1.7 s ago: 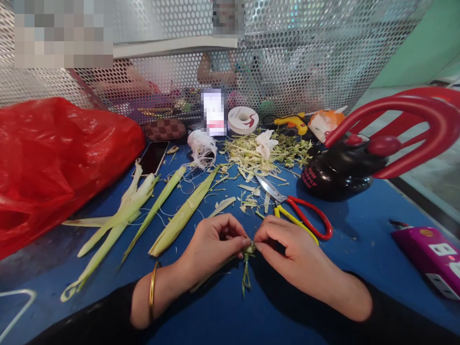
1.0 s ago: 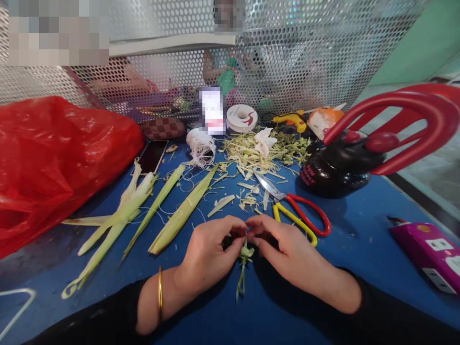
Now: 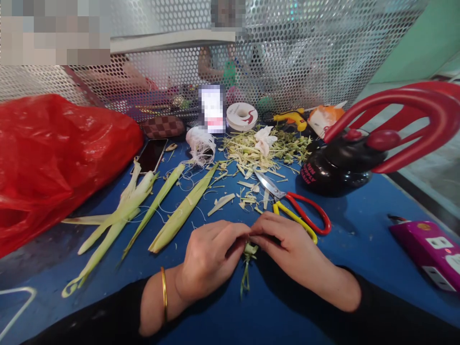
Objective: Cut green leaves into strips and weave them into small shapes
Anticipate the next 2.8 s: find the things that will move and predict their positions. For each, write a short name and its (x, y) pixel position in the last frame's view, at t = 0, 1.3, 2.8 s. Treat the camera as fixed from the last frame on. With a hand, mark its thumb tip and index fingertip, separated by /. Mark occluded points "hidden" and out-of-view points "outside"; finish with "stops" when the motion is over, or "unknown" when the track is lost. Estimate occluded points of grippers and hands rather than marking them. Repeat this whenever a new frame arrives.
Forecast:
small woven leaf shape: (249, 255) (251, 247) (248, 244)
left hand: (242, 239)/(249, 237) (241, 235)/(246, 229) (255, 240)/(255, 240)

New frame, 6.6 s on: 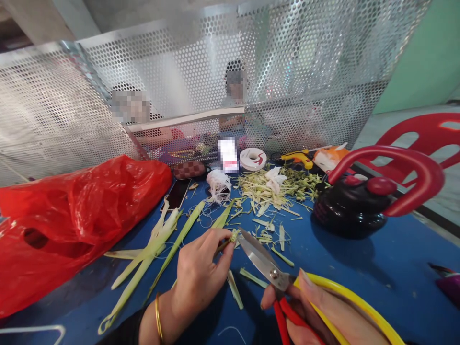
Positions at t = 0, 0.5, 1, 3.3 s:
left hand: (228, 243)/(231, 240) (226, 237)/(227, 234) (238, 236)/(232, 238) (240, 244)/(236, 246)
right hand: (294, 270)/(265, 302) (293, 282)/(268, 308) unknown

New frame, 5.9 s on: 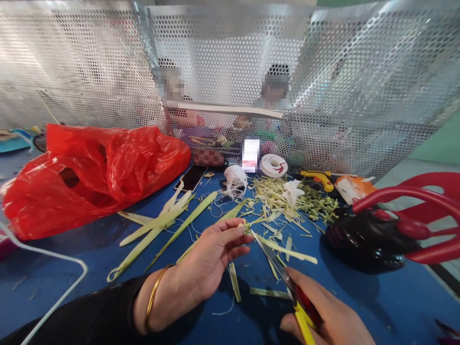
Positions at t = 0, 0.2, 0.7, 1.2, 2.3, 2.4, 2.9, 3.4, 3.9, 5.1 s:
small woven leaf shape: (245, 228) (245, 228) (244, 229) (238, 218) (256, 264) (260, 264) (250, 265) (235, 286) (282, 202) hidden
red and yellow scissors: hidden (288, 286) (289, 289) (306, 276) (342, 317) (342, 317) (342, 317) (342, 317) (342, 317) (288, 272)
wide folded green leaf: (229, 215) (229, 215) (229, 215) (229, 215) (229, 215) (229, 215) (229, 215) (229, 215) (229, 215) (217, 229)
left hand: (246, 229)/(243, 224) (248, 229)/(244, 227) (248, 231)/(244, 230) (242, 220)/(235, 217) (245, 256)/(242, 251) (236, 244)/(238, 257) (244, 257)/(241, 267) (225, 235)/(227, 234) (233, 249)/(236, 245) (207, 253)/(196, 252)

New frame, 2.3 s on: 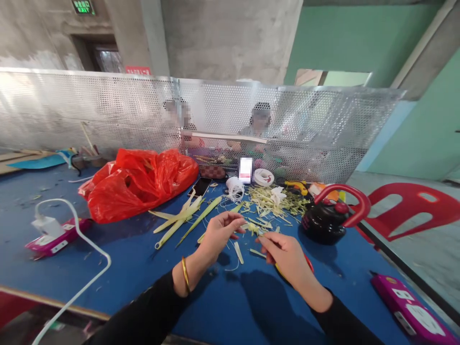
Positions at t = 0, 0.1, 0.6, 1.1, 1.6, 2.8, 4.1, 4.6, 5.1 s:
small woven leaf shape: (252, 228) (255, 228) (249, 231) (240, 247) (269, 198) hidden hidden hidden hidden
red and yellow scissors: (308, 263) (308, 263) (308, 263) (308, 263) (308, 263) (275, 247) (287, 231) (282, 228) (282, 228)
wide folded green leaf: (232, 212) (232, 212) (232, 212) (232, 212) (232, 212) (224, 222) (203, 172) stops
left hand: (245, 219)/(243, 222) (240, 214)/(241, 225) (245, 224)/(243, 233) (233, 215)/(233, 217) (237, 223)/(239, 224) (218, 234)/(211, 233) (211, 196)/(207, 192) (208, 194)/(205, 194) (209, 197)/(206, 197)
right hand: (259, 236)/(259, 250) (262, 234)/(259, 243) (256, 240)/(254, 238) (247, 249)/(248, 257) (267, 193)/(265, 193) (290, 257)/(277, 241) (288, 235)/(289, 228) (245, 242)/(240, 223) (223, 233)/(223, 215)

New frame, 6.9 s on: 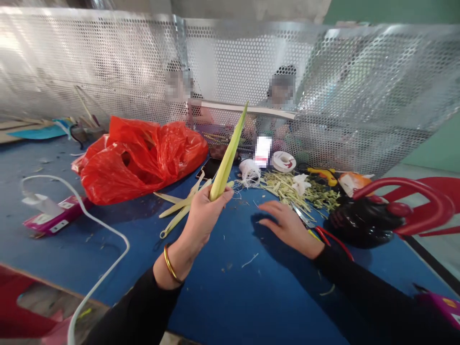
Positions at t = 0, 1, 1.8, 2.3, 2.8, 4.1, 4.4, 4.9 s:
red and yellow scissors: (313, 227) (313, 227) (313, 227) (313, 227) (314, 224) (331, 223) (318, 243) (300, 229)
wide folded green leaf: (229, 157) (234, 162) (237, 161) (239, 162) (243, 165) (245, 173) (253, 176) (261, 187)
left hand: (236, 191)/(231, 192) (237, 195)/(234, 196) (239, 197)/(236, 197) (239, 197)/(237, 198) (244, 200)/(240, 200) (247, 204)/(243, 205) (251, 208)/(248, 208) (256, 208)/(253, 216)
right hand: (259, 220)/(256, 213) (271, 195)/(271, 189) (265, 202)/(265, 199) (289, 191)/(288, 183) (324, 242)/(315, 224) (333, 234)/(321, 224) (325, 253)/(311, 241) (307, 242)/(297, 227)

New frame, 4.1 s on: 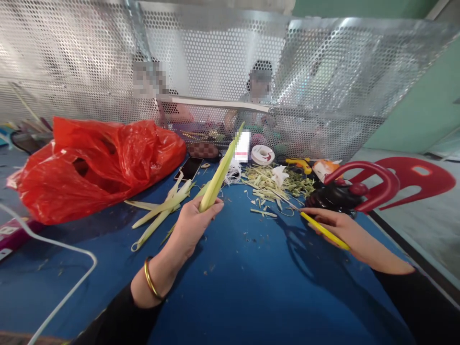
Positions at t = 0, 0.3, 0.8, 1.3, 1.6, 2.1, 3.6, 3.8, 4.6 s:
red and yellow scissors: (303, 213) (292, 234) (276, 222) (286, 212) (286, 212) (286, 212) (281, 220) (281, 222) hidden
wide folded green leaf: (221, 172) (229, 175) (237, 185) (249, 212) (258, 215) (279, 214) (269, 237) stops
length of white thread: hidden hidden hidden (206, 215) (207, 216) (227, 215) (185, 267) (176, 297) (195, 255)
left hand: (224, 204)/(221, 205) (229, 208)/(227, 208) (233, 207)/(233, 215) (248, 224)/(246, 233) (245, 231)/(243, 235) (233, 218)/(233, 225) (157, 269)/(164, 276) (205, 216)/(211, 226) (175, 287)/(175, 296)
right hand: (308, 222)/(299, 214) (302, 241)/(291, 231) (286, 233)/(278, 219) (246, 220)/(246, 226) (255, 220)/(254, 220) (273, 215)/(269, 216) (300, 229)/(298, 229) (301, 227)/(292, 222) unknown

